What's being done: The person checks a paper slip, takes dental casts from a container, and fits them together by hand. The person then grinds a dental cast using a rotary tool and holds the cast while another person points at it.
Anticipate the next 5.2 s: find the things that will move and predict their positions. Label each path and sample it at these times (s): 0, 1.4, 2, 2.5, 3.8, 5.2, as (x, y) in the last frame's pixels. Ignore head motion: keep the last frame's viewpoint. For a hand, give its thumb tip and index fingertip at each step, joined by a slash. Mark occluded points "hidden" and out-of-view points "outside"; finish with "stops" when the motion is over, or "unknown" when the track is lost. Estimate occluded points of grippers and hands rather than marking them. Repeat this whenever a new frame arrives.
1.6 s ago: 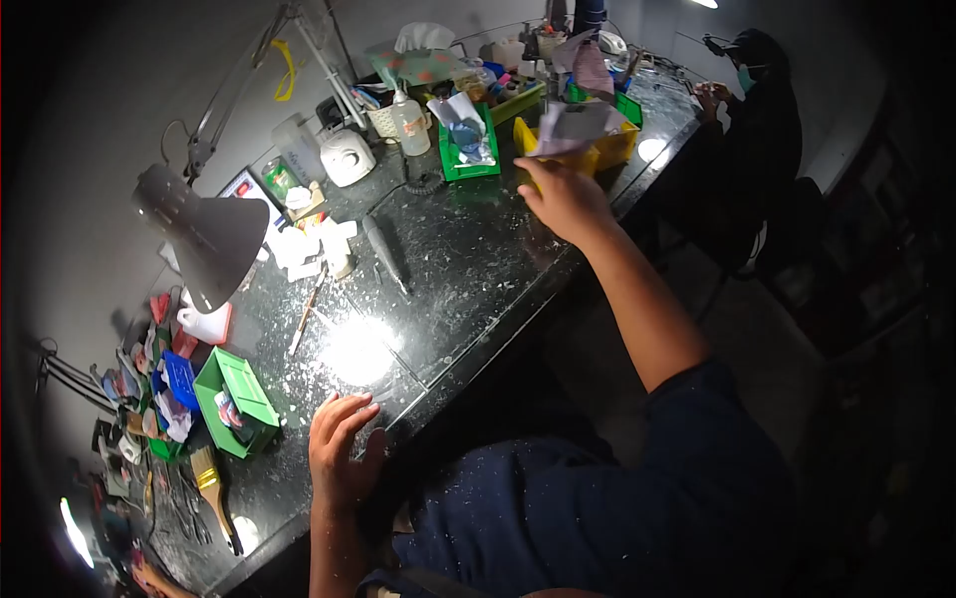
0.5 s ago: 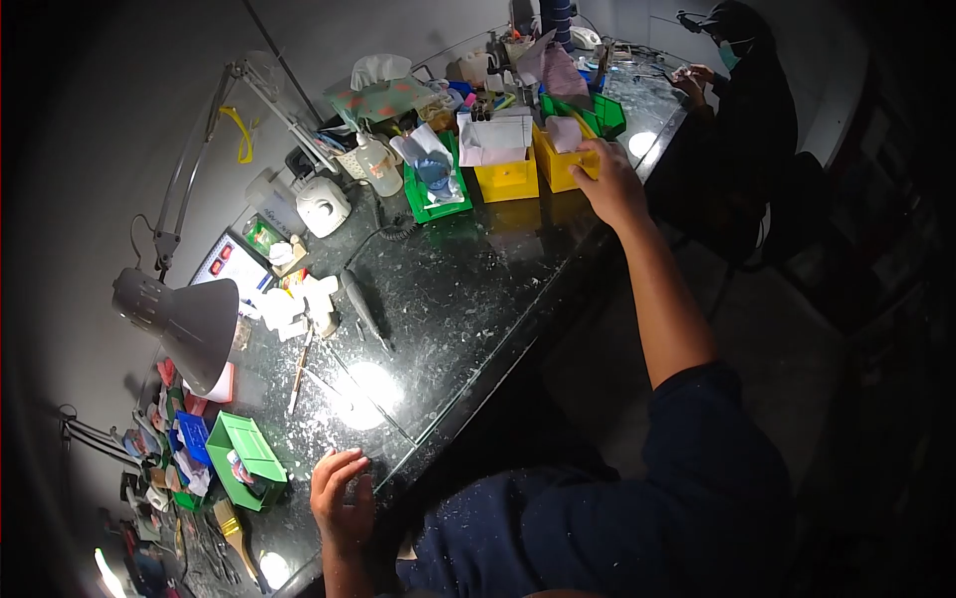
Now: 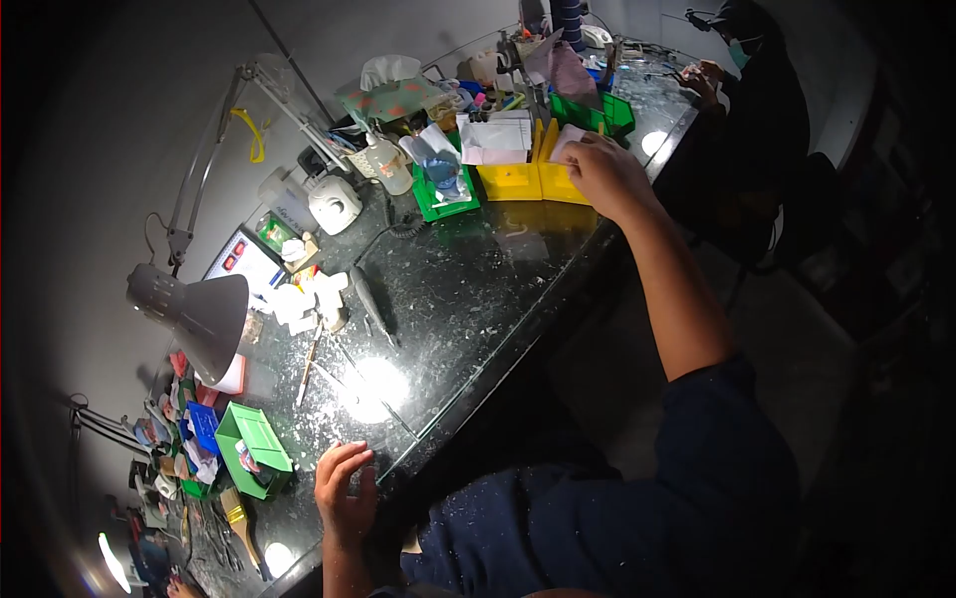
yellow plastic bin: (509, 175) (509, 175) (509, 175) (509, 175) (481, 203) (479, 288)
yellow plastic bin with folded paper: (562, 167) (594, 156) stops
clipped paper slip: (494, 139) (494, 139) (494, 139) (494, 139) (417, 172) (422, 197)
left hand: (364, 471)/(368, 457) (354, 471)/(345, 455) (346, 481)/(342, 472) (342, 477)/(340, 469) (364, 475)/(357, 466) (385, 458)/(391, 449)
right hand: (569, 166)/(569, 150) (521, 83)/(509, 62) (460, 51)/(470, 43) (431, 56)/(446, 51) (481, 212)/(474, 196) (461, 247)/(456, 239)

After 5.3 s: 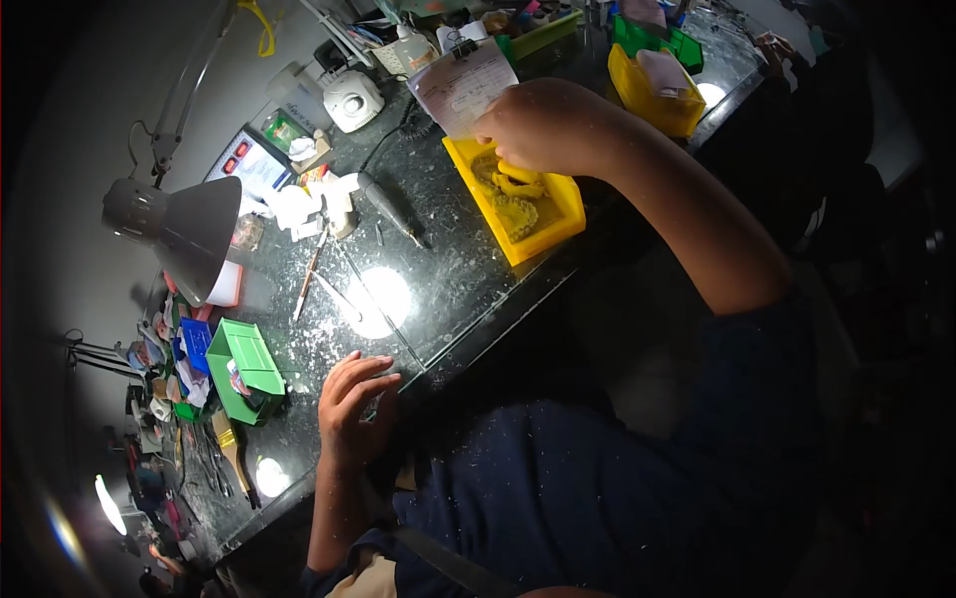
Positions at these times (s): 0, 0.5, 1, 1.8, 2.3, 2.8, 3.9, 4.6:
yellow plastic bin: (518, 203) (518, 203) (518, 203) (493, 199) (502, 197) stops
left hand: (387, 390)/(393, 383) (381, 384)/(387, 378) (360, 360)/(365, 348) (353, 352)/(351, 346) (361, 352)/(359, 346) (361, 349)/(361, 345) (359, 343)/(362, 340) (354, 343)/(355, 339)
right hand: (508, 145)/(502, 138) (492, 113)/(486, 102) (522, 136)/(531, 126) (518, 159)/(521, 146) (540, 156)/(551, 140) (508, 176)/(508, 172) (545, 81)/(555, 73) (513, 87)/(523, 101)

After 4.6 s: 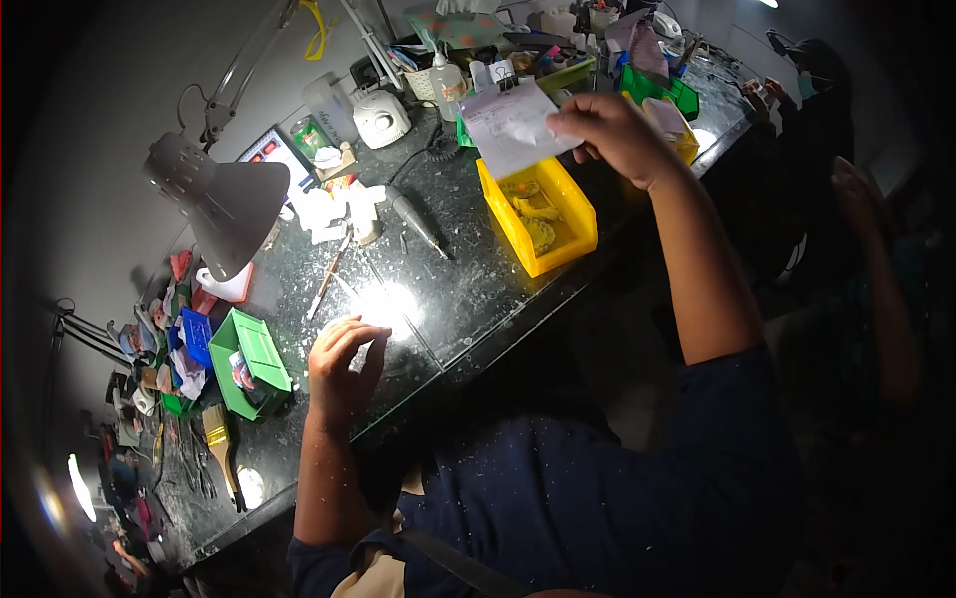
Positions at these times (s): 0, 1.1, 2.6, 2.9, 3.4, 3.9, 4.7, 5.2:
clipped paper slip: (517, 127) (530, 79) (523, 93) (525, 95) (521, 93) (515, 66) (539, 89) (523, 118)
right hand: (551, 121)/(556, 134) (574, 44)/(551, 57) (520, 89)/(507, 56) (511, 88)/(511, 69) (510, 81)/(511, 70) (526, 76)/(527, 36) (571, 107)/(596, 104) (537, 171)/(534, 165)

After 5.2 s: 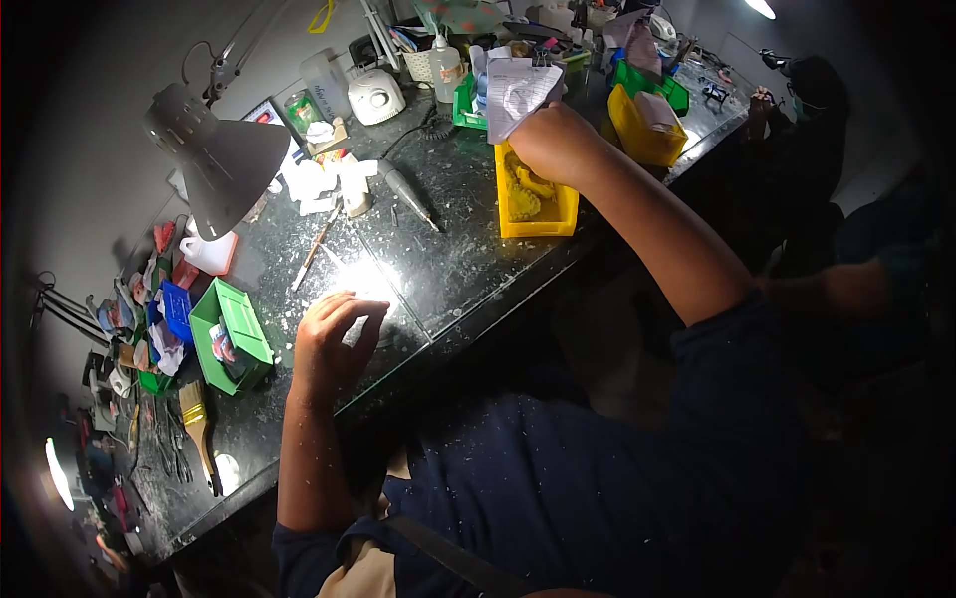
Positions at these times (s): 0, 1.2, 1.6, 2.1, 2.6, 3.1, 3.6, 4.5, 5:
blue lower dental cast with orange tooth: (535, 181) (419, 282) (367, 312) (309, 303) (283, 279) (282, 285) (299, 285) (281, 269) (273, 289)
blue upper dental cast: (523, 203) hidden hidden hidden (379, 214) (293, 242) (287, 256) (284, 282) (278, 281)
left hand: (373, 318)/(377, 310) (378, 307)/(412, 266) (358, 348)/(352, 294) (279, 316)/(309, 284) (252, 289)/(287, 274) (247, 288)/(271, 266) (269, 288)/(283, 271) (283, 299)/(268, 267) (266, 288)/(275, 277)
right hand: (532, 151)/(528, 146) (431, 271)/(421, 239) (524, 187)/(531, 171) (526, 190)/(517, 166) (390, 204)/(375, 198) (285, 228)/(285, 218) (296, 268)/(290, 245) (290, 290)/(275, 252) (288, 304)/(262, 261)

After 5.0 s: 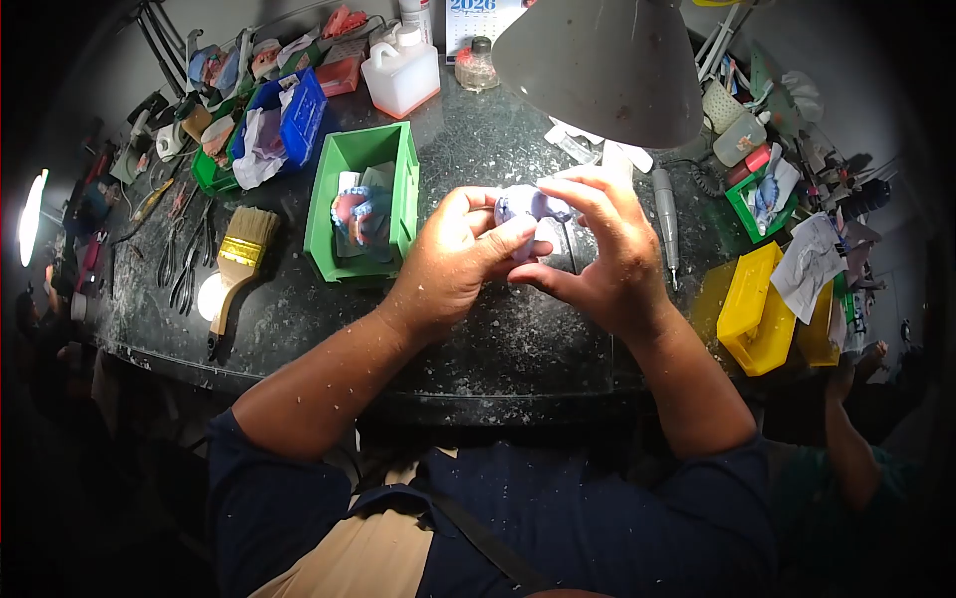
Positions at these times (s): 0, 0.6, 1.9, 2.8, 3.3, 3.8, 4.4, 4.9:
blue lower dental cast with orange tooth: (512, 218) (533, 205) (555, 211) (551, 217) (559, 235) (557, 232) (541, 226) (532, 242)
blue upper dental cast: (538, 221) (557, 204) (533, 207) (545, 195) (557, 211) (553, 209) (536, 207) (534, 216)
left hand: (518, 217)/(515, 201) (528, 226)/(520, 170) (527, 227)/(520, 173) (532, 249)/(524, 183) (535, 265)/(534, 197) (541, 267)/(534, 191) (535, 255)/(529, 189) (523, 267)/(523, 201)
right hand: (529, 259)/(548, 185) (550, 252)/(565, 177) (555, 253)/(561, 183) (549, 269)/(575, 177) (560, 258)/(574, 200) (560, 254)/(573, 200) (558, 243)/(558, 209) (564, 260)/(553, 197)

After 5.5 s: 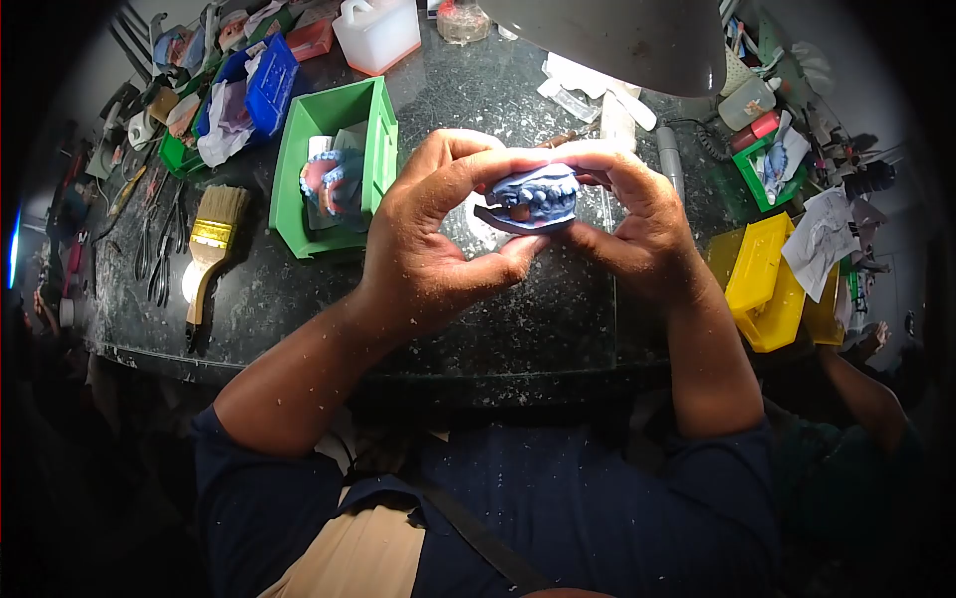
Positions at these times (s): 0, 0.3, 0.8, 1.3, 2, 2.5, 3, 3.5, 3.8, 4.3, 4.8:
blue lower dental cast with orange tooth: (527, 212) (539, 176) (534, 184) (538, 186) (535, 195) (528, 201) (493, 201) (480, 211) (484, 210) (533, 183) (546, 191)
blue upper dental cast: (532, 184) (548, 153) (547, 161) (551, 162) (582, 148) (591, 151) (598, 151) (573, 207) (530, 267) (542, 253) (542, 253)
left hand: (521, 248)/(533, 158) (530, 207)/(516, 144) (510, 186)/(520, 169) (518, 190)/(532, 170) (513, 201)/(525, 174) (483, 180)/(520, 159) (458, 172)/(506, 154) (464, 171)/(506, 159) (467, 169)/(503, 154) (521, 195)/(528, 149) (528, 206)/(533, 165)
right hand: (561, 228)/(555, 160) (559, 208)/(580, 141) (575, 193)/(566, 144) (578, 189)/(564, 147) (620, 135)/(582, 115) (630, 130)/(592, 123) (639, 127)/(593, 115) (571, 177)/(567, 185) (535, 238)/(541, 226) (556, 201)/(560, 177) (566, 198)/(572, 185)

